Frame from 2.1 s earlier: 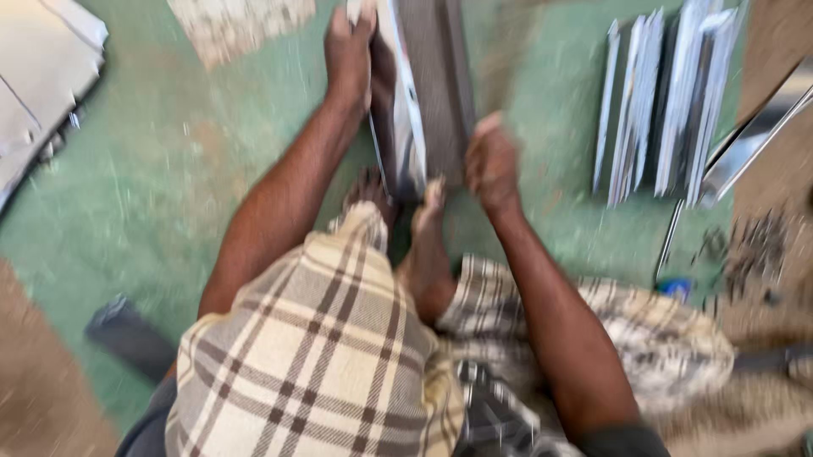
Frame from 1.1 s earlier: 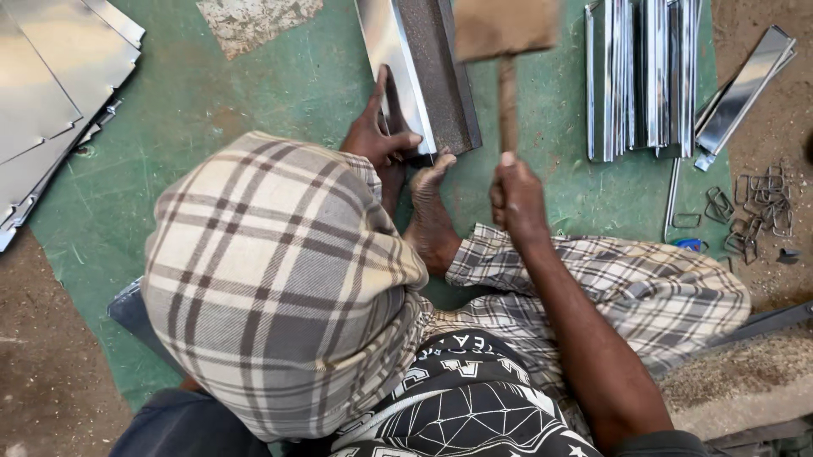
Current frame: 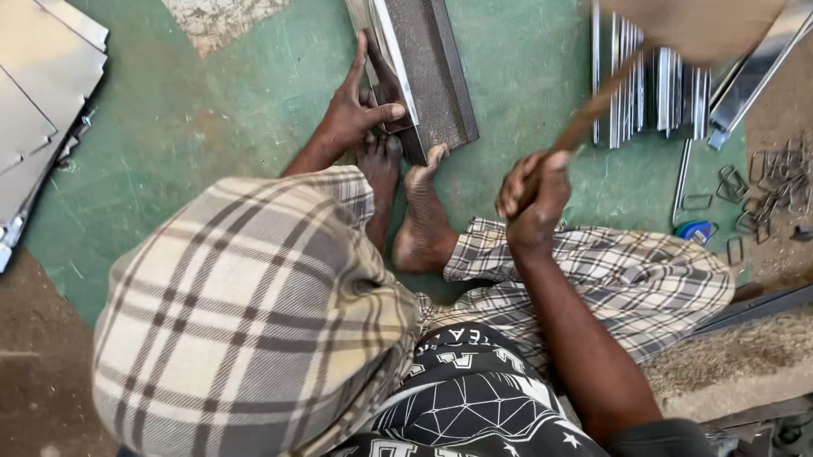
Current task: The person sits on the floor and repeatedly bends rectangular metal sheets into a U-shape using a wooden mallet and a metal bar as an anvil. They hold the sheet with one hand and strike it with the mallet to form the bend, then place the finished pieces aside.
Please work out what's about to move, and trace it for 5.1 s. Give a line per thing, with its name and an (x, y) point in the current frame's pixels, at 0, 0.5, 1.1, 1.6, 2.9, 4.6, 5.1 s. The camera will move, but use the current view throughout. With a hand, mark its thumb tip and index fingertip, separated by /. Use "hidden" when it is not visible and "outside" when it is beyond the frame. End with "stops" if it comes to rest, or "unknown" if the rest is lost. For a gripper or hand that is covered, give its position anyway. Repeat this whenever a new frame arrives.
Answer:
wooden mallet: (650, 43) (435, 31) outside outside (516, 82) (538, 82) (538, 82)
shiny bent metal sheet: (385, 53) (379, 44) (375, 44) (374, 51) (372, 34) (548, 109) (563, 123)
left hand: (397, 112)/(353, 40) (402, 117)/(356, 41) (399, 119)/(354, 43) (402, 121)/(351, 46) (390, 98)/(342, 39) outside/(684, 43) (516, 102)/(692, 71)
right hand: (548, 161)/(519, 181) (503, 111)/(487, 133) (485, 42)/(473, 71) (520, 30)/(494, 68) (514, 158)/(506, 186) (449, 206)/(432, 194) (611, 193)/(532, 99)

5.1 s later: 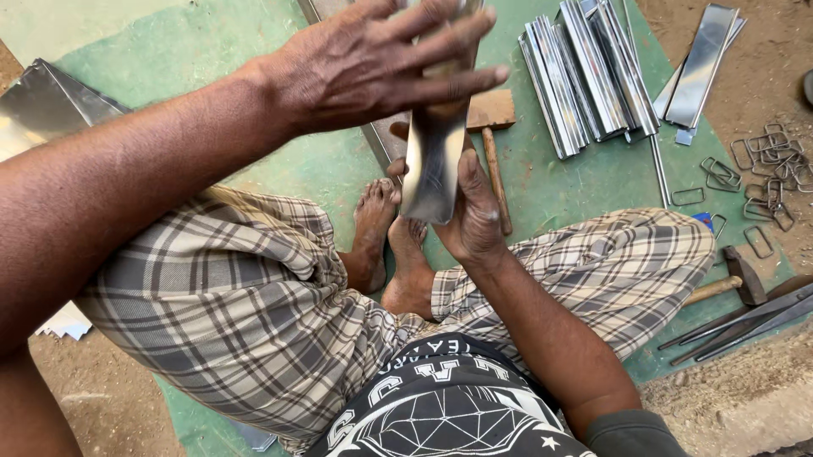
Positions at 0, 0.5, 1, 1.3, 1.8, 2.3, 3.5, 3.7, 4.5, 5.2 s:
wooden mallet: (488, 129) (488, 129) (488, 129) (488, 129) (488, 129) (488, 129) (488, 129) (488, 129) (488, 129) (491, 148)
shiny bent metal sheet: (438, 117) (454, 91) (483, 90) (482, 90) (467, 96) (462, 102) (379, 108) (349, 107) (357, 111) (344, 118)
left hand: (414, 115)/(493, 60) (467, 124)/(452, 3) (491, 133)/(487, 15) (493, 134)/(486, 20) (456, 123)/(456, 27) (468, 46)/(463, 59) (374, 104)/(351, 86) (324, 97)/(319, 89) (360, 109)/(337, 107) (351, 112)/(314, 100)
right hand: (475, 151)/(425, 111) (468, 150)/(450, 115) (487, 143)/(468, 117) (495, 138)/(466, 121) (470, 150)/(462, 135) (467, 150)/(464, 140) (396, 153)/(403, 129) (379, 164)/(384, 131) (381, 167)/(384, 136) (493, 218)/(509, 211)

